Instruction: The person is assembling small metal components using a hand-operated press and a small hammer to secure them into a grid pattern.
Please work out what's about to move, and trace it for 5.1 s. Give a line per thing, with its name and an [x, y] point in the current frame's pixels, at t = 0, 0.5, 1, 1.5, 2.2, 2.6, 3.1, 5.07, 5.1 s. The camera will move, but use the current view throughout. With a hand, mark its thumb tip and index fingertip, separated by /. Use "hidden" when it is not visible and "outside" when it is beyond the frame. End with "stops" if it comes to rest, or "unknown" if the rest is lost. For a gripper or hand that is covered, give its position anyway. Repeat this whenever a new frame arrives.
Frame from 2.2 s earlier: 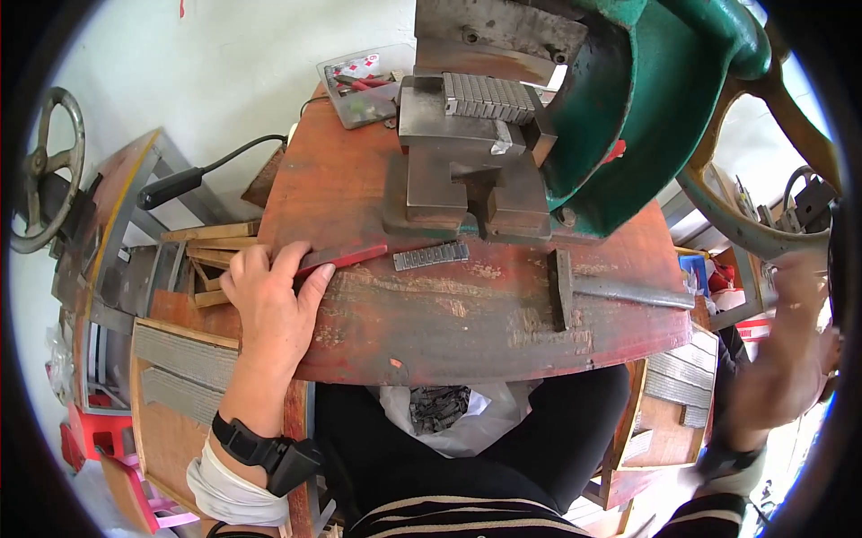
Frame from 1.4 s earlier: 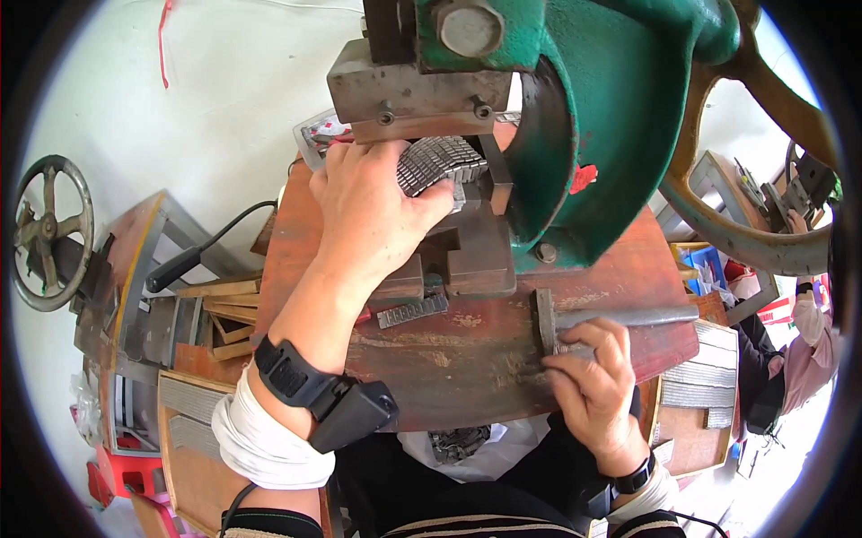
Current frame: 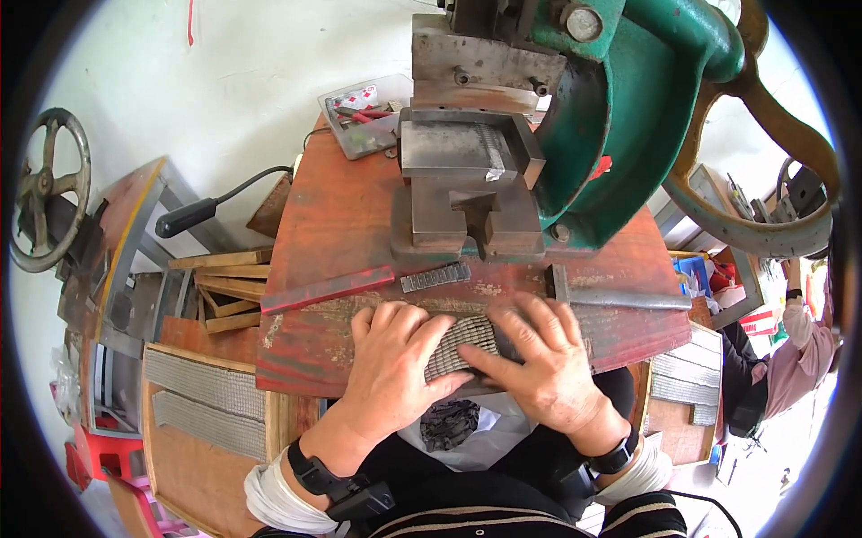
small hammer: [590, 296] [590, 296] [590, 296] [590, 296] [590, 296] [590, 296] [590, 297] [546, 349] [555, 346]
left hand: [458, 381]/[446, 325] [462, 378]/[454, 323] [472, 370]/[456, 322] [470, 380]/[460, 330] [470, 377]/[460, 327] [471, 376]/[462, 328] stops
right hand: [486, 387]/[465, 355] [513, 383]/[492, 354] [561, 328]/[560, 308] [490, 383]/[484, 320] [504, 391]/[487, 343] [509, 393]/[496, 354] [594, 306]/[594, 277] [553, 378]/[549, 341] [556, 377]/[553, 339]

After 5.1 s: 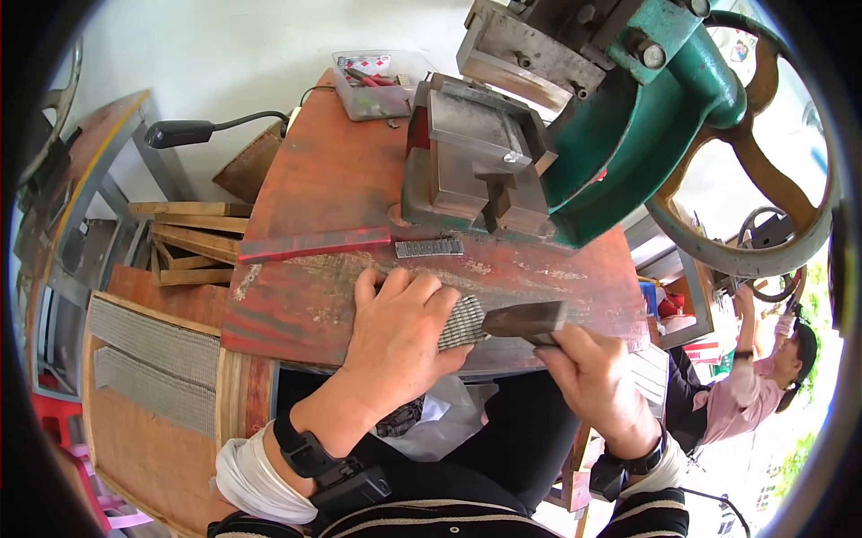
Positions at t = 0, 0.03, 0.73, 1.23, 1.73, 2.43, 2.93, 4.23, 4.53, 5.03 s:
stack of metal link strips: [458, 323] [459, 323] [458, 323] [458, 319] [458, 322] [445, 321] [432, 321] [467, 318] [471, 318] [477, 314]
small hammer: [536, 327] [545, 325] [555, 340] [510, 347] [520, 359] [565, 283] [616, 299] stops
left hand: [455, 350]/[451, 298] [455, 350]/[451, 297] [455, 350]/[450, 298] [457, 349]/[451, 296] [455, 347]/[449, 296] [448, 352]/[441, 296] [426, 358]/[417, 293] [464, 350]/[452, 283] [473, 346]/[457, 285] [471, 352]/[457, 288]
right hand: [535, 359]/[537, 321] [539, 359]/[541, 319] [533, 368]/[543, 324] [528, 371]/[531, 325] [529, 380]/[531, 336] [526, 324]/[528, 288] [464, 342]/[451, 282] [500, 347]/[496, 263] [503, 350]/[500, 265] [511, 349]/[506, 258]

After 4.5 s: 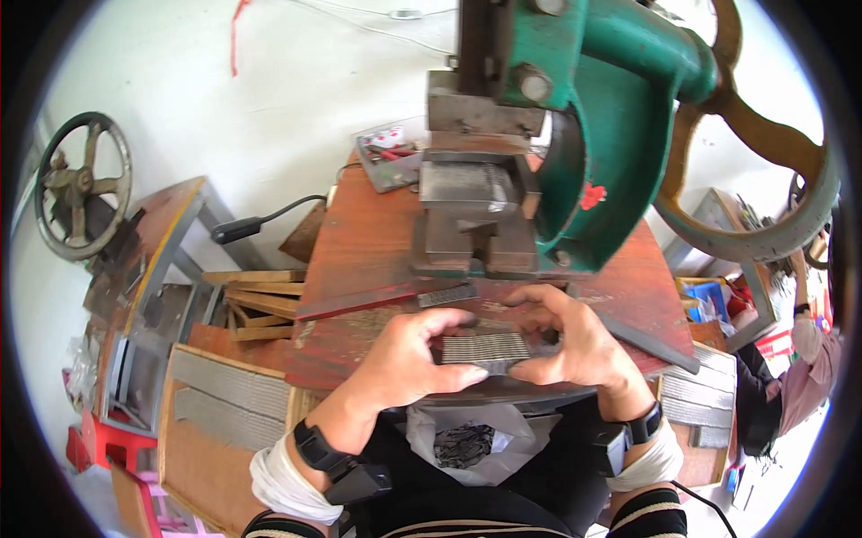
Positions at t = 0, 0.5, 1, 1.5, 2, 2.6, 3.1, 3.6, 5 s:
small hammer: [606, 323] [606, 323] [606, 323] [606, 323] [584, 315] [461, 344] [457, 340] [481, 342] [491, 369]
left hand: [482, 375]/[475, 324] [483, 380]/[476, 327] [468, 388]/[460, 334] [456, 388]/[446, 340] [462, 390]/[453, 341] [460, 386]/[450, 339] stops
right hand: [512, 377]/[509, 303] [519, 376]/[513, 296] [506, 379]/[492, 322] [510, 382]/[494, 319] [600, 328]/[613, 294] [523, 371]/[505, 335] [511, 373]/[496, 336] [509, 386]/[496, 350] [509, 404]/[497, 361]

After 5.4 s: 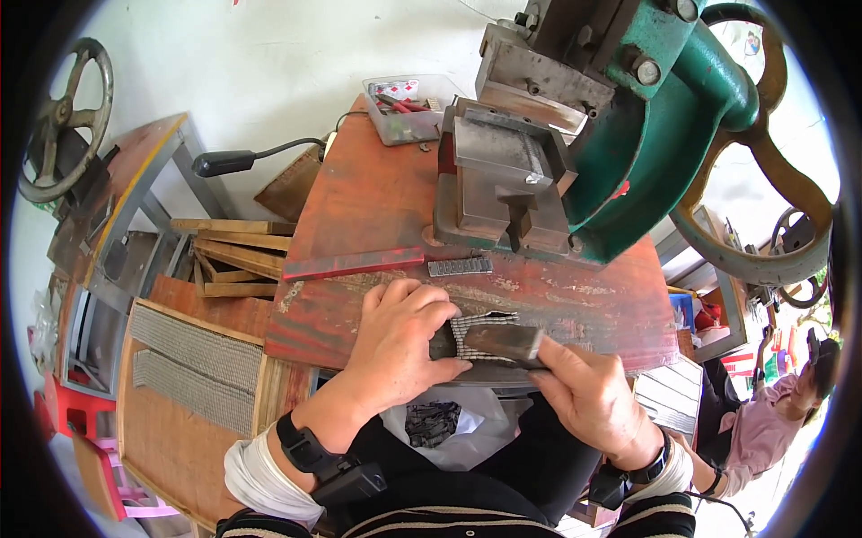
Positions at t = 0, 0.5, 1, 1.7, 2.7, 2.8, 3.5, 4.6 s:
stack of metal link strips: [482, 331] [487, 330] [485, 329] [485, 337] [478, 338] [478, 338] [497, 318] [489, 322]
small hammer: [515, 344] [501, 359] [498, 358] [548, 314] [608, 309] stops
left hand: [456, 368]/[452, 313] [453, 366]/[452, 313] [456, 366]/[452, 314] [455, 364]/[448, 314] [447, 378]/[451, 300] [451, 379]/[455, 297] [480, 346]/[476, 295] [478, 352]/[469, 298]
right hand: [527, 381]/[528, 331] [526, 390]/[520, 344] [523, 385]/[517, 340] [558, 356]/[564, 311] [499, 363]/[491, 310] [499, 363]/[490, 311] [515, 352]/[513, 274] [511, 353]/[505, 276]

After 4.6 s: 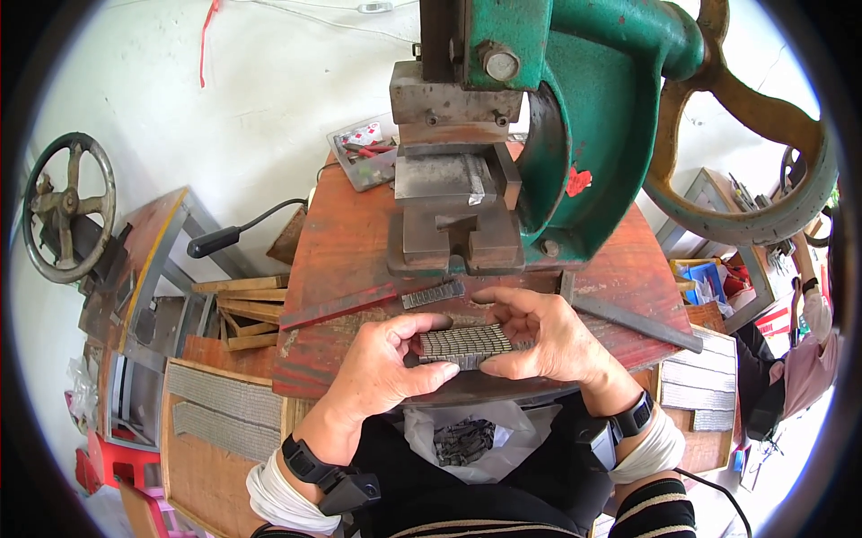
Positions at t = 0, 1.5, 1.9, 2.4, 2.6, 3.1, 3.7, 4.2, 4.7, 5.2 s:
stack of metal link strips: [463, 343] [457, 355] [465, 345] [480, 346] [476, 347] [472, 346] [478, 349] [378, 361] [450, 440] hidden
left hand: [454, 372]/[446, 322] [451, 387]/[441, 332] [457, 375]/[446, 317] [480, 372]/[471, 333] [475, 372]/[468, 336] [470, 373]/[462, 335] [484, 389]/[470, 313] [308, 325]/[399, 333] [443, 446]/[441, 435] [201, 430]/[194, 428]
right hand: [484, 370]/[475, 296] [487, 379]/[472, 315] [492, 374]/[498, 292] [507, 374]/[503, 301] [504, 374]/[501, 301] [499, 374]/[494, 302] [496, 376]/[489, 307] [542, 433]/[546, 426] [517, 437]/[515, 427] [536, 435]/[533, 427]

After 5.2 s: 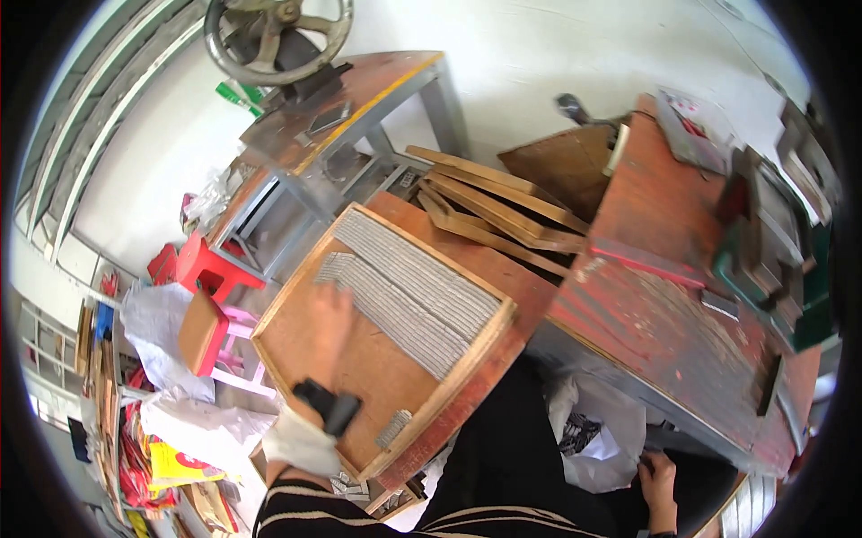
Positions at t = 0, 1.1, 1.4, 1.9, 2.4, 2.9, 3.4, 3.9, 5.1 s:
stack of metal link strips: hidden [334, 273] [330, 267] [510, 253] [687, 356] [770, 232] [772, 206] [771, 200] [767, 190]
long red bar: [646, 264] [646, 264] [646, 264] [646, 264] [646, 264] [646, 264] [646, 264] [744, 205] [758, 208]
left hand: [347, 293]/[337, 286] [332, 279]/[326, 267] [331, 278]/[321, 268] [519, 276]/[518, 241] [676, 381]/[704, 324] [770, 249]/[775, 194] [697, 223]/[679, 176] [727, 219]/[719, 186] [760, 207]/[731, 172]
right hand: [640, 467]/[644, 458] [625, 471]/[628, 461] [625, 476]/[628, 465] [652, 468]/[660, 449] [694, 388]/[719, 329] [788, 269]/[803, 226] [790, 235]/[798, 234] [801, 231]/[799, 231] [815, 288]/[819, 273]

